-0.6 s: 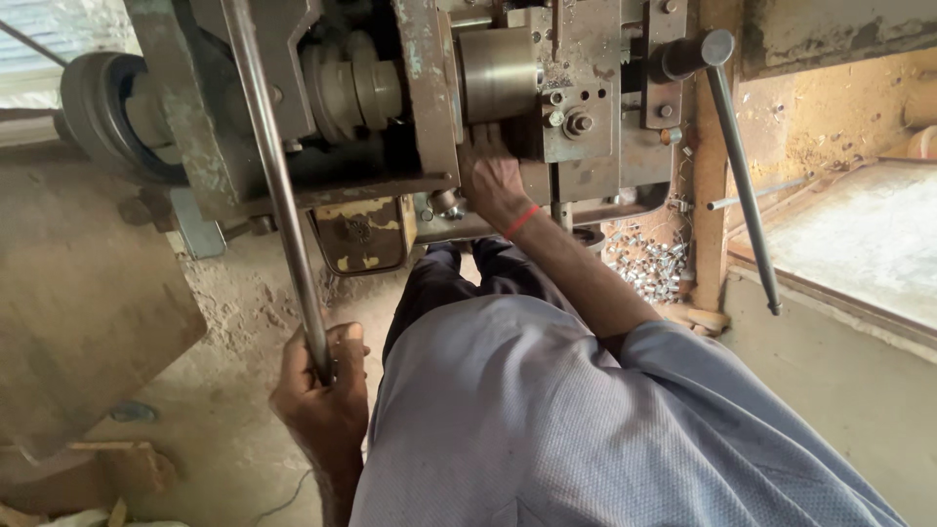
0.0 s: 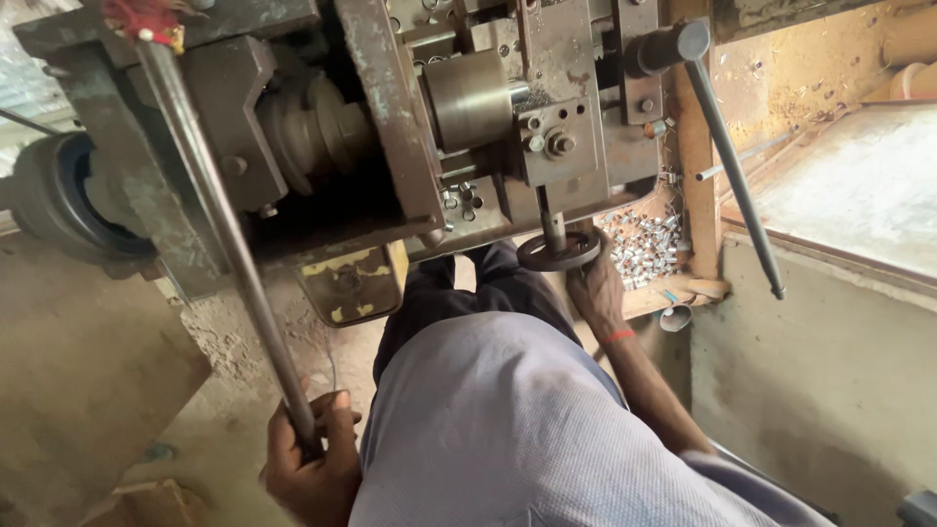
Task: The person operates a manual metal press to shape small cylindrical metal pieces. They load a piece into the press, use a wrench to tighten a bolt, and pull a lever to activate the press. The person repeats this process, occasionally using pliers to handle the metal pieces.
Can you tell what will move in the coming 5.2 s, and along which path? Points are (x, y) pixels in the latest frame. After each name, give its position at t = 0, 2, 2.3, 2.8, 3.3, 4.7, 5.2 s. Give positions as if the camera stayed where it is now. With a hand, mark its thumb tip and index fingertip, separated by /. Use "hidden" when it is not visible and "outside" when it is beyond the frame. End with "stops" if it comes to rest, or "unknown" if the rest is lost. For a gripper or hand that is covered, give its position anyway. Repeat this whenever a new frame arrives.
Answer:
long steel lever: (227, 234) (148, 350) (170, 318) (221, 269) (204, 282) (119, 276) (115, 271)
black handwheel: (558, 250) (554, 277) (560, 267) stops
left hand: (339, 396)/(307, 380) (353, 462)/(334, 469) (337, 461)/(314, 462) (360, 444)/(322, 431) (203, 523)/(207, 471) (80, 504)/(36, 510) (94, 490)/(22, 522)
right hand: (575, 260)/(588, 233) (518, 291)/(521, 283) (518, 270)/(522, 259) (526, 257)/(536, 256) (515, 270)/(532, 255) (517, 255)/(521, 245) (569, 283)/(565, 292)

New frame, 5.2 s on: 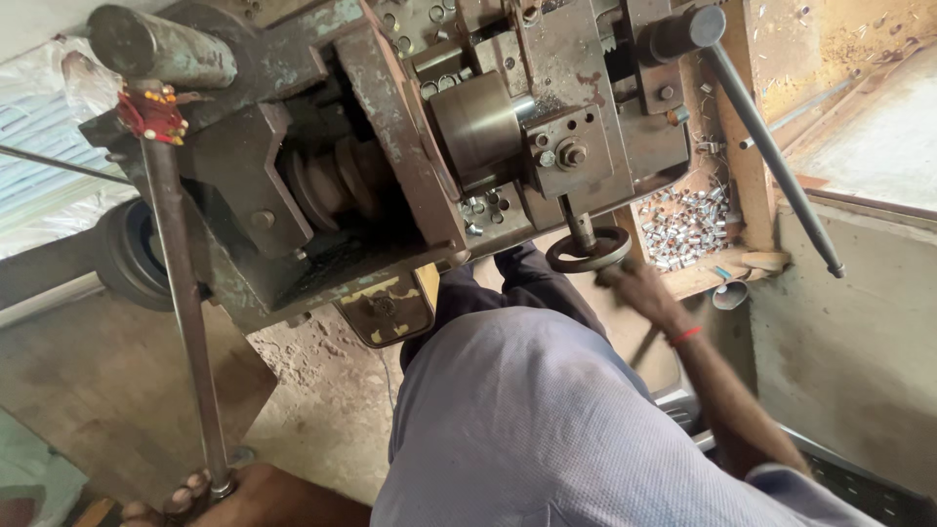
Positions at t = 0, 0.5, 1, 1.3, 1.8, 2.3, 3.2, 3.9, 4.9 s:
long steel lever: (186, 300) (182, 307) (186, 307) (184, 307) (184, 309) (188, 312) (189, 303) (210, 307) (185, 310)
left hand: (191, 488)/(139, 515) (179, 501)/outside (183, 504)/(139, 515) (141, 524)/(142, 499) outside/(155, 498) outside/(148, 503) outside/(146, 504) (229, 486)/(182, 519) (159, 490)/(116, 503)
right hand: (604, 268)/(600, 276) (612, 271)/(604, 273) (565, 278)/(559, 294) (616, 255)/(587, 283) (648, 246)/(606, 272) (663, 237)/(623, 274) (543, 268)/(553, 276) (592, 260)/(588, 242) (644, 238)/(607, 268)

